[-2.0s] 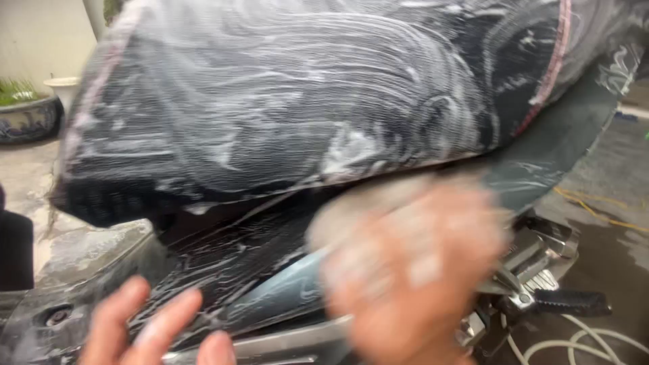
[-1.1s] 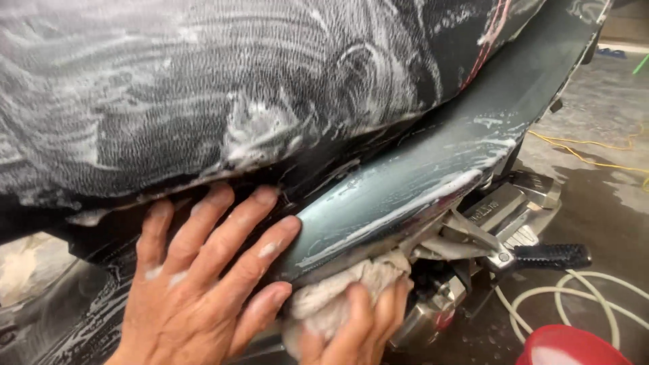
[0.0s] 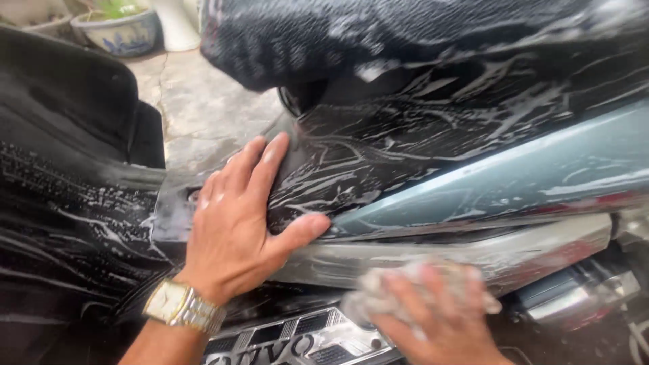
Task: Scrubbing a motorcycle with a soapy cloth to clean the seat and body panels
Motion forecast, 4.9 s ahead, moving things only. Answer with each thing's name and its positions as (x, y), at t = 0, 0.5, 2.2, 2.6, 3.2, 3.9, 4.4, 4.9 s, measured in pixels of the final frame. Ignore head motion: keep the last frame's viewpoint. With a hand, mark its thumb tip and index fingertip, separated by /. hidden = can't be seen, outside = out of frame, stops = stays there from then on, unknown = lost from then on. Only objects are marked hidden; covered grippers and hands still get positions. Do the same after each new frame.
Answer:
soapy off-white cloth: (418, 292) (394, 287) outside hidden hidden outside outside outside
left hand: (319, 222)/(283, 142) (292, 202)/(275, 141) (288, 212)/(241, 161) unknown
right hand: (369, 326)/(364, 311) (352, 337)/(340, 312) outside unknown

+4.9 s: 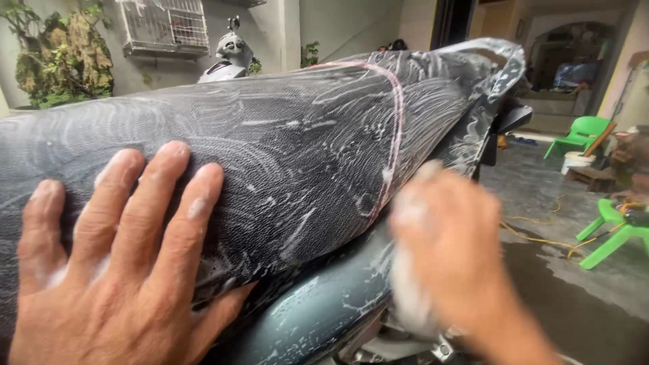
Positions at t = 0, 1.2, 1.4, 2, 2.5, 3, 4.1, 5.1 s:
soapy off-white cloth: (418, 248) (434, 252) (429, 253) (473, 212) (403, 314) (454, 221) (295, 363) (231, 216)
left hand: (257, 274)/(212, 171) outside/(90, 286) (247, 359)/(280, 316) (266, 355)/(282, 315) (257, 344)/(280, 315) (243, 343)/(271, 318) outside outside
right hand: (407, 220)/(399, 206) (426, 235)/(423, 231) (441, 223)/(437, 216) (496, 175)/(489, 201) (437, 278)/(442, 254) (451, 171)/(448, 188) outside/(285, 359) (137, 207)/(148, 152)

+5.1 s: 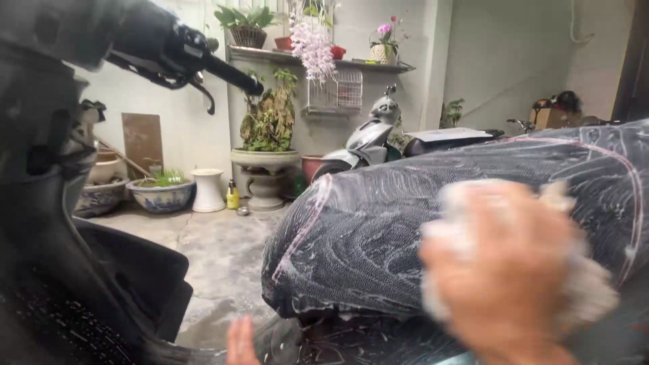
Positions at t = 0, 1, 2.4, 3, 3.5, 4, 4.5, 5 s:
soapy off-white cloth: (512, 253) (587, 245) (647, 218) outside outside outside outside outside
left hand: (238, 339)/(243, 313) (450, 163)/(401, 160) (452, 217)/(418, 169) (597, 220)/(555, 154) (622, 211)/(558, 157) (635, 224)/(569, 155) (617, 224)/(564, 154) (617, 224)/(561, 159)
right hand: (440, 235)/(451, 203) (551, 208)/(534, 171) (626, 183)/(621, 152) outside outside outside outside outside

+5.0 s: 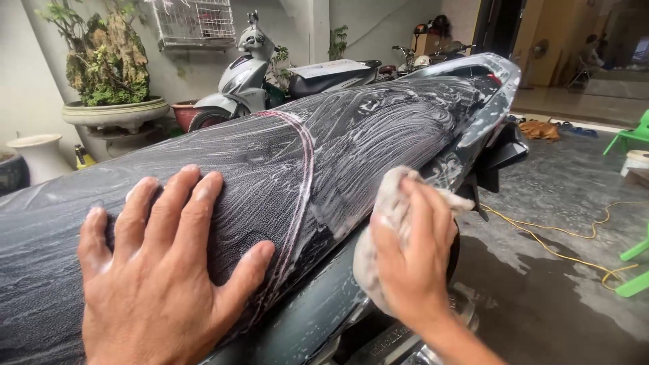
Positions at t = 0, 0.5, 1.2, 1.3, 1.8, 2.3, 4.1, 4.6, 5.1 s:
soapy off-white cloth: (393, 231) (426, 198) (406, 211) (395, 245) (400, 168) (281, 217) outside outside (31, 359)
left hand: (265, 248)/(209, 178) (265, 251)/(212, 180) (266, 249)/(210, 180) (264, 249)/(208, 180) (269, 247)/(213, 180) (305, 323)/(160, 188) outside outside outside
right hand: (400, 206)/(417, 173) (432, 181)/(438, 163) (412, 196)/(422, 177) (398, 219)/(397, 207) (419, 142)/(397, 153) (218, 230)/(199, 191) unknown

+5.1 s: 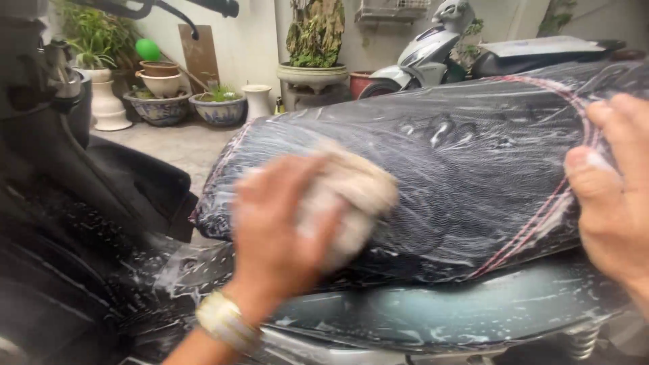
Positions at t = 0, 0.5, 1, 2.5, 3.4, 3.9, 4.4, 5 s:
soapy off-white cloth: (335, 203) (247, 176) (364, 211) (295, 135) (574, 176) outside outside outside
left hand: (324, 194)/(316, 160) (257, 176)/(246, 151) (346, 200)/(336, 166) (311, 129)/(306, 115) (558, 182)/(551, 123) (443, 206)/(418, 123) (445, 204)/(419, 124) (439, 192)/(409, 127)
right hand: (576, 158)/(589, 117) (576, 154)/(586, 114) (582, 153)/(593, 113) (567, 152)/(581, 112) (519, 219)/(567, 142) outside outside (643, 117)/outside

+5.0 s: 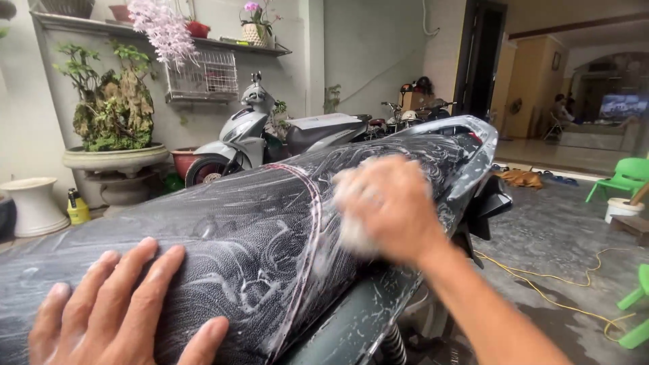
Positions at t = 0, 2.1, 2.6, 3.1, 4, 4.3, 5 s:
soapy off-white cloth: (363, 208) (421, 242) (465, 226) (424, 255) (354, 354) (408, 295) (428, 306)
left hand: (221, 308)/(172, 250) (206, 311)/(172, 256) unknown
right hand: (347, 204)/(362, 168) (416, 226)/(420, 258) (473, 204)/(466, 212) (426, 243)/(413, 256) (334, 349)/(338, 347) (410, 278)/(411, 270) (440, 291)/(437, 281)

